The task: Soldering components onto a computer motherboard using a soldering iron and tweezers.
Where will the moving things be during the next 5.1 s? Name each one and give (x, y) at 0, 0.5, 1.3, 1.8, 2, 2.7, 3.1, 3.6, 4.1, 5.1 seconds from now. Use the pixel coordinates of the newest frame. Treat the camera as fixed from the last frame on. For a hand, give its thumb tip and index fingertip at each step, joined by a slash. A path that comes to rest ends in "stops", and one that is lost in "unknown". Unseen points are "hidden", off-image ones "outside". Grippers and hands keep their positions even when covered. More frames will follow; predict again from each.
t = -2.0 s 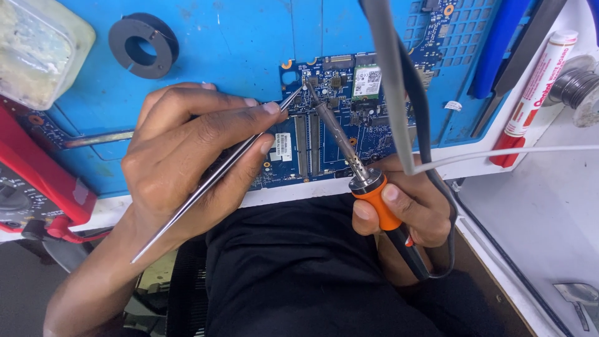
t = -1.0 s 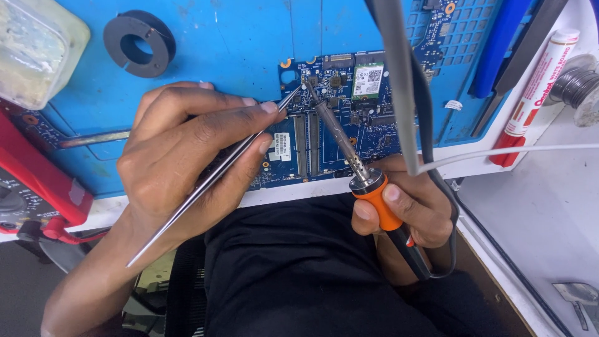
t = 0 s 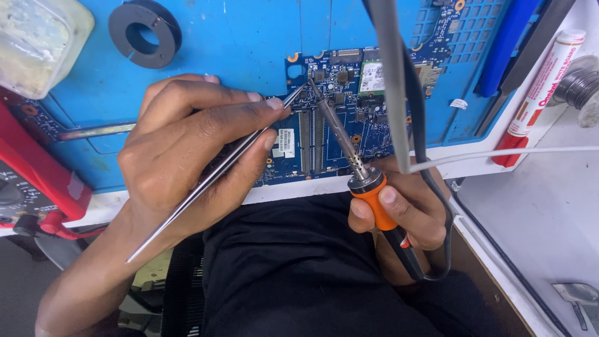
orange and black soldering iron: (368, 184) (364, 184) (365, 184) (369, 184) (370, 184) (372, 182) (375, 181) (378, 181) stops
right hand: (358, 194)/(368, 193) (356, 191)/(375, 194) (358, 191)/(372, 197) (361, 191)/(379, 194) (360, 193)/(381, 198) (363, 195)/(388, 184) (367, 199)/(396, 185) (372, 203)/(404, 183) stops

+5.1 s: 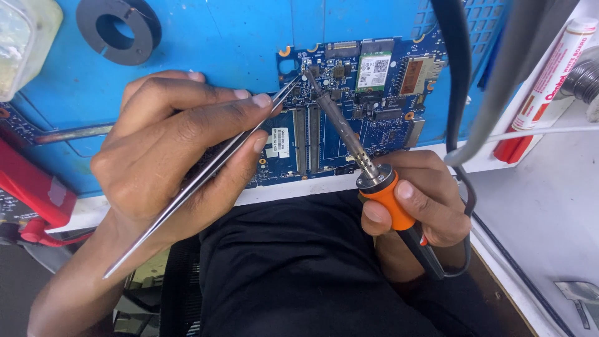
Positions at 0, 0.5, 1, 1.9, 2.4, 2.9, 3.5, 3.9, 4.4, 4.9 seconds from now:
metal tweezers: (202, 176) (199, 177) (201, 176) (200, 178) (200, 178) (201, 177) (198, 176) (196, 179) (186, 181) (190, 180)
orange and black soldering iron: (378, 182) (376, 181) (375, 181) (376, 180) (371, 181) (375, 181) (376, 181) (389, 177) (386, 172) (382, 175)
right hand: (371, 207)/(401, 188) (371, 205)/(400, 188) (366, 201)/(398, 190) (368, 201)/(401, 191) (361, 194)/(390, 191) (362, 191)/(389, 187) (368, 198)/(397, 190) (376, 187)/(402, 185) (368, 177)/(399, 197) (373, 183)/(396, 196)

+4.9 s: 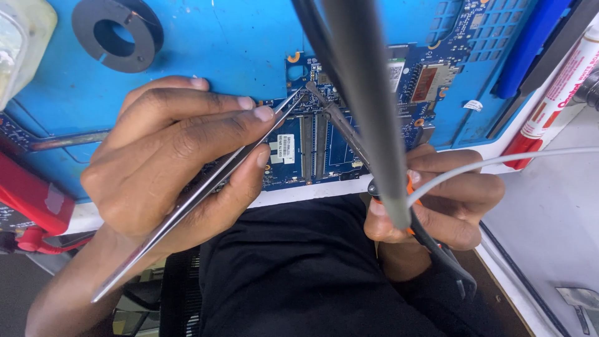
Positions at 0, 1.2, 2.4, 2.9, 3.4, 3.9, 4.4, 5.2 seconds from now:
right hand: (383, 194)/(407, 209) (383, 187)/(405, 201) (380, 192)/(402, 199) (377, 192)/(399, 198) (381, 195)/(402, 202) (379, 195)/(401, 208) (377, 192)/(395, 202) (376, 192)/(400, 205)

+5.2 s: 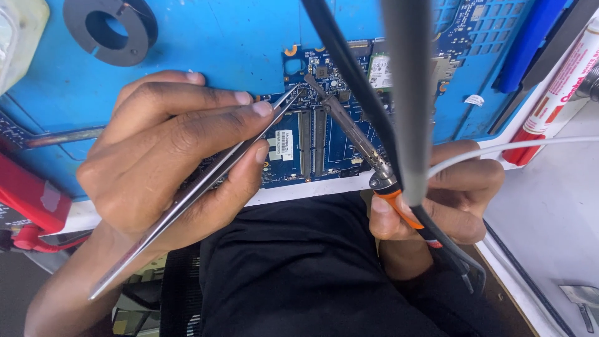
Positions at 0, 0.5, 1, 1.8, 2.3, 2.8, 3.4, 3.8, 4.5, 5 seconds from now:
metal tweezers: (196, 192) (196, 192) (195, 193) (195, 192) (197, 198) (208, 207) (203, 193) (212, 183) (214, 185) (218, 182)
orange and black soldering iron: (391, 182) (392, 182) (390, 182) (393, 183) (396, 187) (475, 191) (485, 178) (479, 175) (475, 174) (460, 171)
left hand: (261, 136)/(265, 118) (262, 135)/(265, 118) (261, 136)/(265, 118) (261, 136)/(265, 118) (261, 152)/(263, 128) (269, 164)/(268, 143) (273, 149)/(269, 130) (277, 138)/(273, 116) (278, 138)/(279, 116) (280, 134)/(281, 113)
right hand: (377, 189)/(401, 201) (378, 189)/(401, 198) (376, 192)/(398, 201) (382, 191)/(402, 203) (383, 199)/(408, 205) (510, 230)/(506, 183) (527, 209)/(516, 166) (518, 205)/(510, 165) (512, 204)/(505, 163) (491, 202)/(491, 164)

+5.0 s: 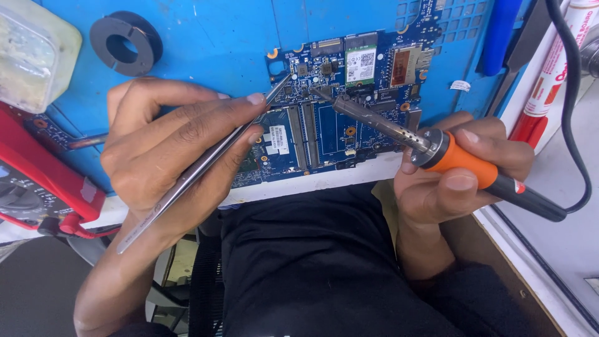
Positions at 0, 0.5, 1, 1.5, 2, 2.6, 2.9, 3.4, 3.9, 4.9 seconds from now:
orange and black soldering iron: (433, 150) (411, 156) (400, 153) (401, 152) (407, 153) (400, 154) (397, 158) stops
right hand: (461, 176)/(466, 141) (431, 177)/(449, 150) (411, 179)/(436, 148) (411, 178)/(437, 149) (422, 178)/(444, 149) (411, 181)/(436, 152) (407, 177)/(430, 156) (402, 180)/(427, 156) (407, 182)/(430, 157) (400, 182)/(426, 162)

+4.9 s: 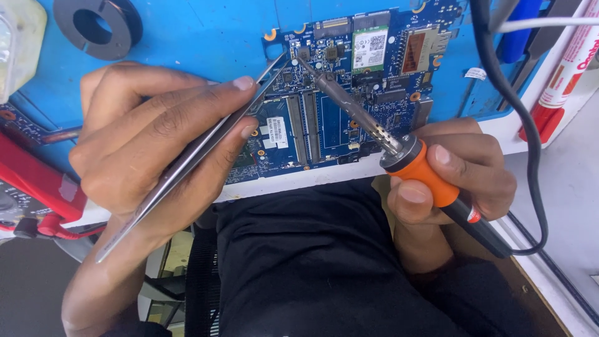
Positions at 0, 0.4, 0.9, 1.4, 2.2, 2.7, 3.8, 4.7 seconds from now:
orange and black soldering iron: (403, 155) (400, 157) (398, 167) (382, 173) (374, 170) (381, 170) (396, 164) (391, 157)
right hand: (411, 180)/(440, 159) (407, 188)/(438, 162) (404, 181)/(428, 170) (365, 193)/(404, 170) (362, 182)/(385, 178) (371, 190)/(401, 176) (391, 184)/(424, 166) (384, 178)/(414, 160)

